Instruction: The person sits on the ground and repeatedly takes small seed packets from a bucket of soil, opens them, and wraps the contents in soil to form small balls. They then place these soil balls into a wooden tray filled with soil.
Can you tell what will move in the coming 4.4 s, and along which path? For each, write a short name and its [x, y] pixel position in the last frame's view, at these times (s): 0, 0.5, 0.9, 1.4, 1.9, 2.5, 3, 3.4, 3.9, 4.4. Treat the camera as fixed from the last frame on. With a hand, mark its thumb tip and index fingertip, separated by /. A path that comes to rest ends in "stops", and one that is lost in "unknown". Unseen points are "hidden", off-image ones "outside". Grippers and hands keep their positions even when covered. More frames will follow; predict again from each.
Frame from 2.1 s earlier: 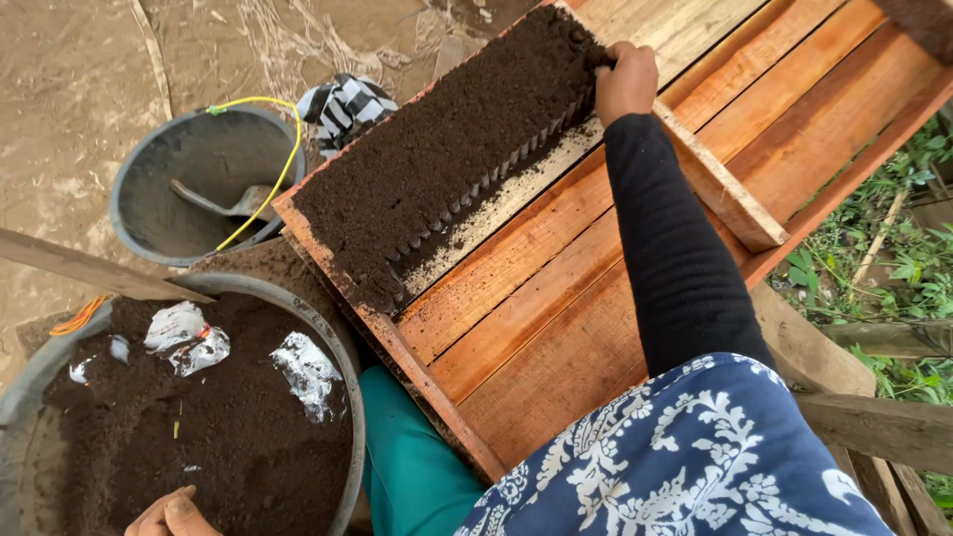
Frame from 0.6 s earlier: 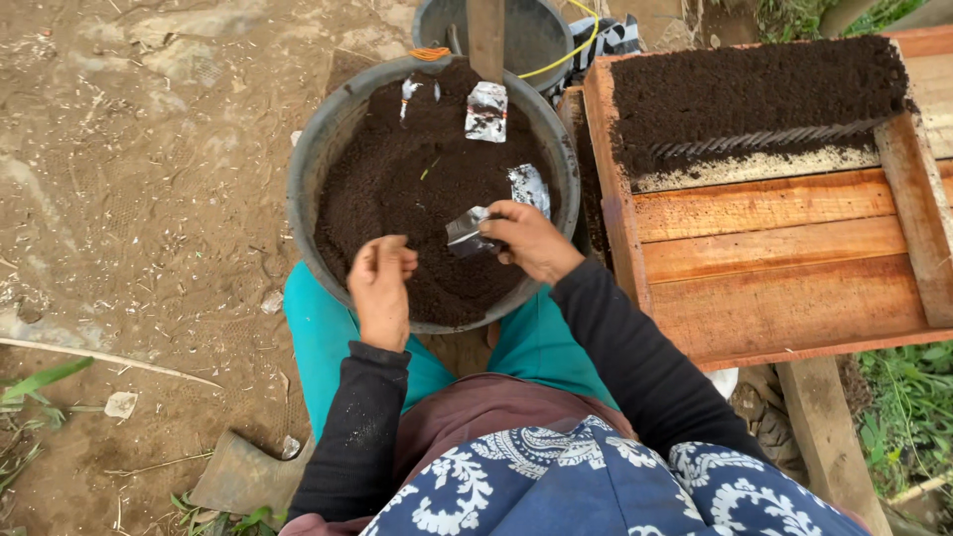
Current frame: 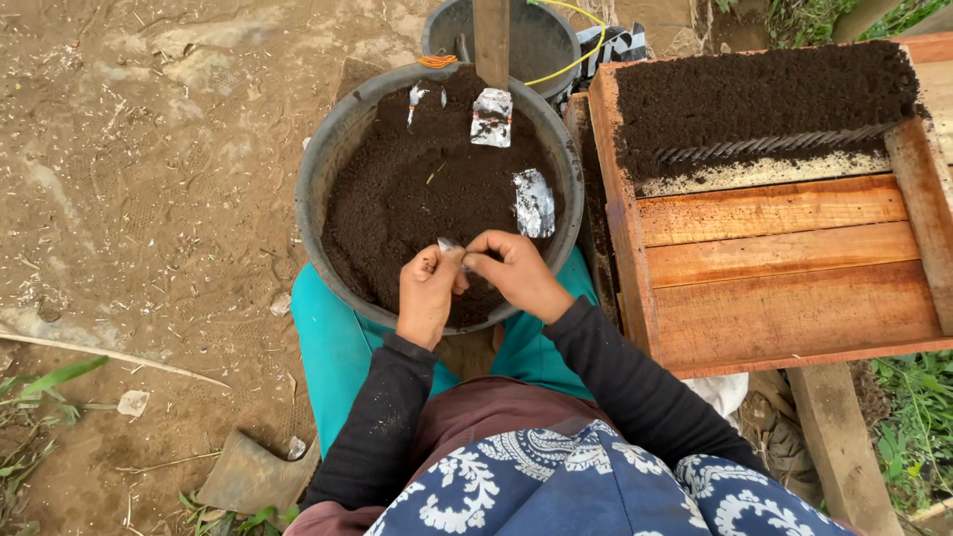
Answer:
small plastic seedling bag: [451, 252] [449, 256] [374, 241] [451, 251] [454, 248] [432, 253] [436, 258] [446, 259] [426, 250] [435, 254]
left hand: [456, 253]/[465, 267] [447, 255]/[453, 246] [351, 238]/[352, 213] [458, 255]/[460, 253] [458, 260]/[463, 234] [409, 221]/[428, 237] [386, 232]/[419, 245] [400, 224]/[427, 233] [391, 222]/[419, 235] [382, 230]/[421, 231]
right hand: [467, 261]/[462, 259] [455, 264]/[457, 257] [438, 261]/[437, 235] [458, 171]/[461, 157] [478, 226]/[470, 205] [474, 265]/[476, 241] [464, 210]/[472, 190] [453, 217]/[447, 193] [441, 263]/[438, 238] [440, 210]/[445, 189]

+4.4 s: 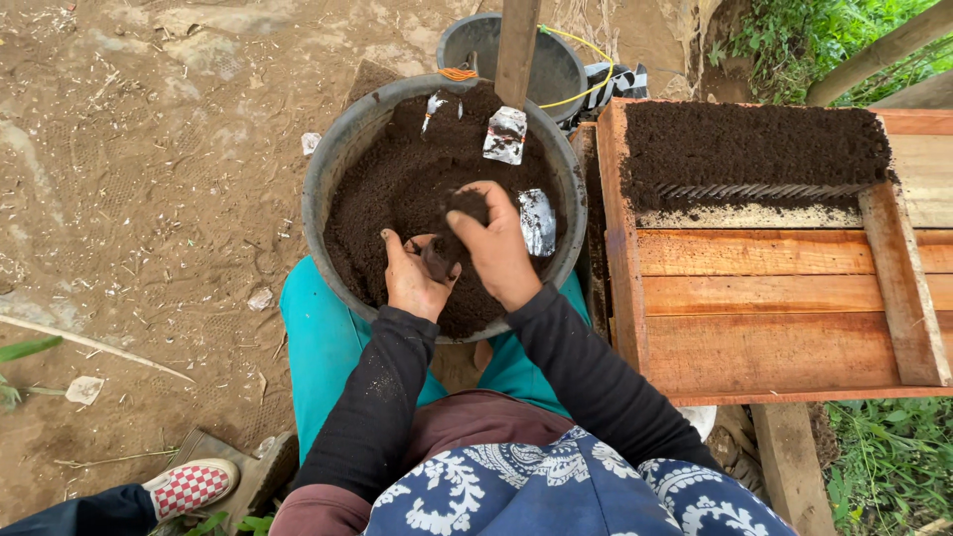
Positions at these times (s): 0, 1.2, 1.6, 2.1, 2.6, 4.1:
small plastic seedling bag: [439, 259] [653, 193] hidden hidden hidden hidden
left hand: [389, 229]/[428, 235] [407, 244]/[426, 255] [398, 245]/[418, 254] [461, 264]/[463, 252] [459, 259]/[461, 257] [468, 266]/[474, 259]
right hand: [453, 215]/[460, 195] [646, 192]/[657, 185] [496, 281]/[503, 286] [486, 239]/[486, 236] [475, 257]/[472, 252] [507, 209]/[512, 193]

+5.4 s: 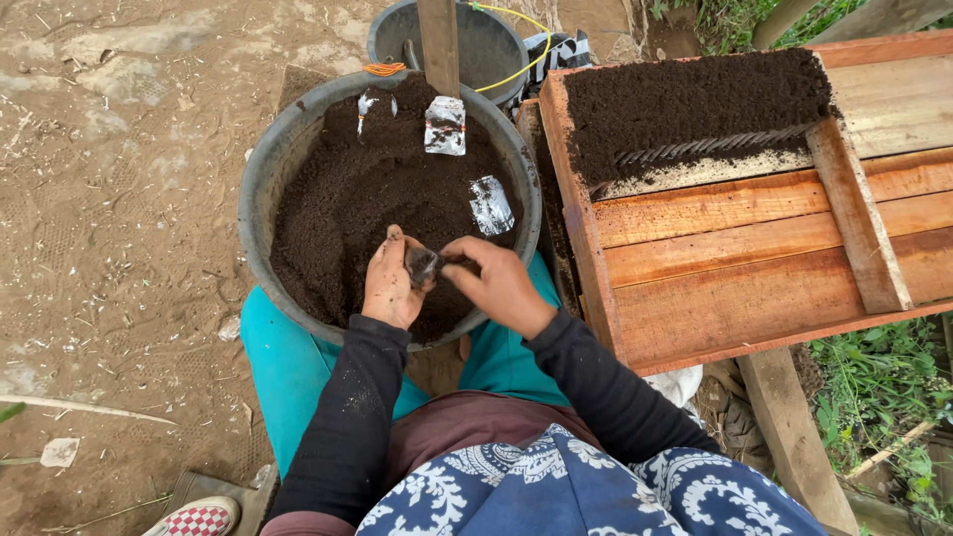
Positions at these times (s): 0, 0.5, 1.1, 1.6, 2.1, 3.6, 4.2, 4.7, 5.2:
small plastic seedling bag: [421, 266] [420, 263] [431, 249] [653, 172] hidden hidden hidden hidden hidden
small plastic seedling bag: hidden hidden hidden hidden hidden [443, 230] [447, 234] [419, 243] [360, 236]
left hand: [395, 228]/[420, 248] [371, 229]/[412, 245] [390, 222]/[430, 226] [412, 242]/[430, 256] [425, 256]/[436, 262] [449, 245]/[453, 260] [440, 236]/[446, 237] [410, 242]/[418, 231] [327, 230]/[344, 213]
right hand: [444, 271]/[441, 254] [438, 233]/[440, 217] [421, 266]/[440, 234] [647, 177]/[660, 167] [587, 169]/[584, 170] [470, 242]/[464, 230] [473, 232]/[466, 218] [422, 233]/[425, 236] [384, 269]/[374, 248]

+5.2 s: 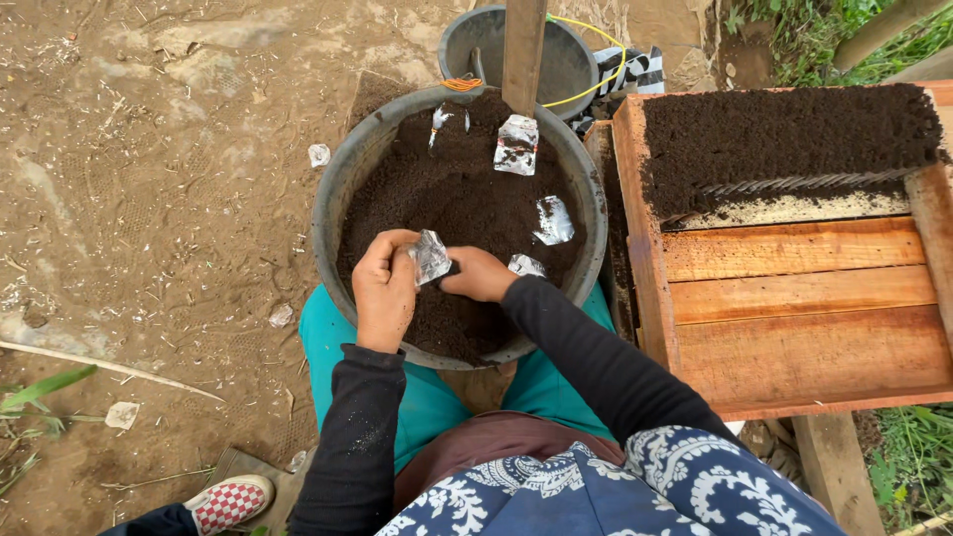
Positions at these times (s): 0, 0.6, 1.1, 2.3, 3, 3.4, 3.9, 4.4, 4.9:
small plastic seedling bag: [429, 258] [471, 274] [463, 268] [465, 284] [665, 220] [699, 207] hidden hidden hidden
small plastic seedling bag: hidden hidden hidden hidden hidden hidden hidden [530, 243] [525, 284]
left hand: [398, 250]/[416, 234] [472, 282]/[471, 279] [465, 278]/[476, 290] [420, 260]/[458, 260] [440, 248]/[475, 265] [465, 268]/[476, 277] [466, 277]/[474, 288] [465, 278]/[471, 285] [522, 294]/[527, 303]
right hand: [439, 283]/[431, 260] [503, 222]/[510, 201] [502, 288]/[485, 287] [477, 233]/[493, 212] [664, 223]/[672, 215] [705, 196]/[697, 199] [557, 239]/[548, 241] [524, 244]/[530, 253] [556, 266]/[551, 263]

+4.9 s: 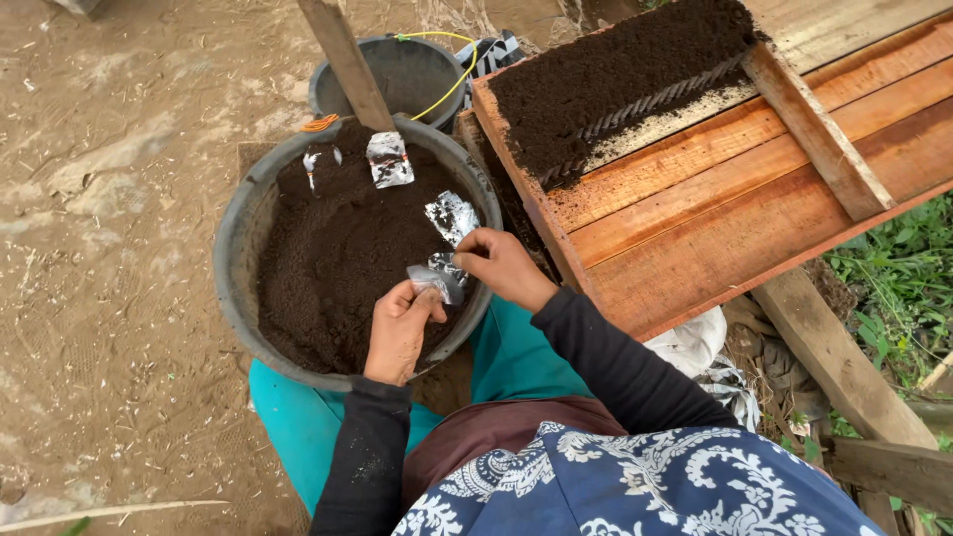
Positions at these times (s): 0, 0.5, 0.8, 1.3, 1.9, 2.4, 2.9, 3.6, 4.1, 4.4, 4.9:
small plastic seedling bag: [433, 283] [405, 287] [355, 295] [326, 314] [403, 297] [407, 301] [399, 311] [371, 310] [374, 307] [346, 308] [368, 306]
left hand: [434, 292]/[442, 299] [399, 291]/[405, 285] [349, 296]/[348, 282] [301, 300]/[313, 288] [408, 304]/[412, 310] [402, 293]/[399, 294] [369, 283]/[392, 303] [318, 299]/[348, 302] [318, 297]/[355, 286] [314, 294]/[344, 301] [308, 283]/[344, 294]
right hand: [457, 257]/[454, 256] [423, 289]/[414, 279] [377, 266]/[376, 262] [372, 317]/[368, 302] [409, 259]/[404, 239] [429, 315]/[427, 310] [404, 320]/[409, 306] [368, 240]/[375, 224] [379, 279]/[355, 265] [385, 272]/[362, 266] [362, 265]/[358, 239]

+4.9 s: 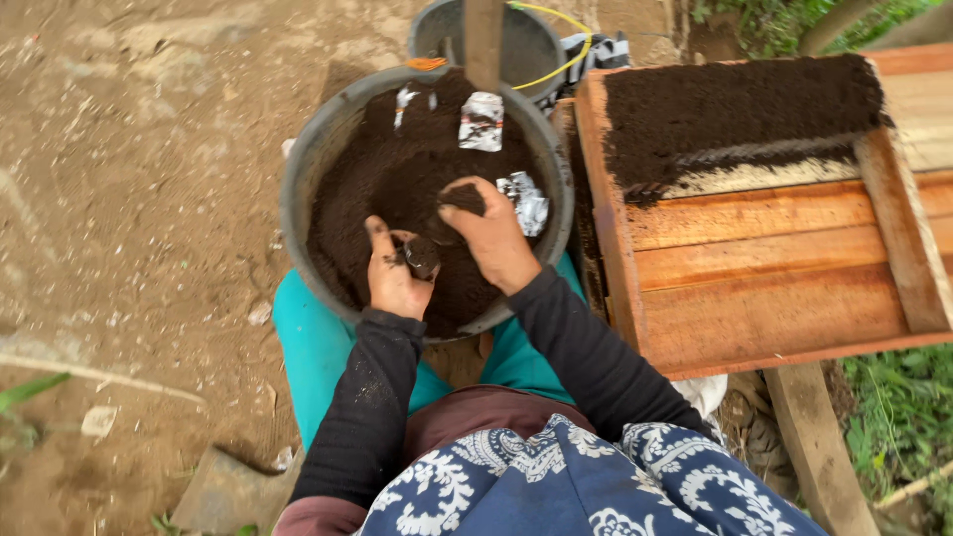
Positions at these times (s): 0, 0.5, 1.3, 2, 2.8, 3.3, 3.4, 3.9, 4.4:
small plastic seedling bag: [421, 258] [532, 205] [647, 167] hidden hidden hidden hidden hidden hidden
small plastic seedling bag: [499, 243] [499, 243] [499, 243] [449, 242] [463, 241] [461, 248] [460, 243] [471, 249] [466, 238]
left hand: [371, 216]/[403, 239] [432, 196]/[469, 211] [433, 233]/[438, 247] [376, 227]/[394, 236] [453, 245]/[450, 240] [449, 252]/[456, 254] [455, 247]/[465, 254] [456, 250]/[455, 277] [462, 254]/[466, 265]
right hand: [433, 216]/[437, 188] [523, 205]/[533, 188] [651, 158]/[648, 159] [457, 241]/[453, 235] [468, 235]/[472, 237] [479, 237]/[475, 233] [502, 216]/[491, 224] [482, 231]/[483, 243] [490, 227]/[486, 243]

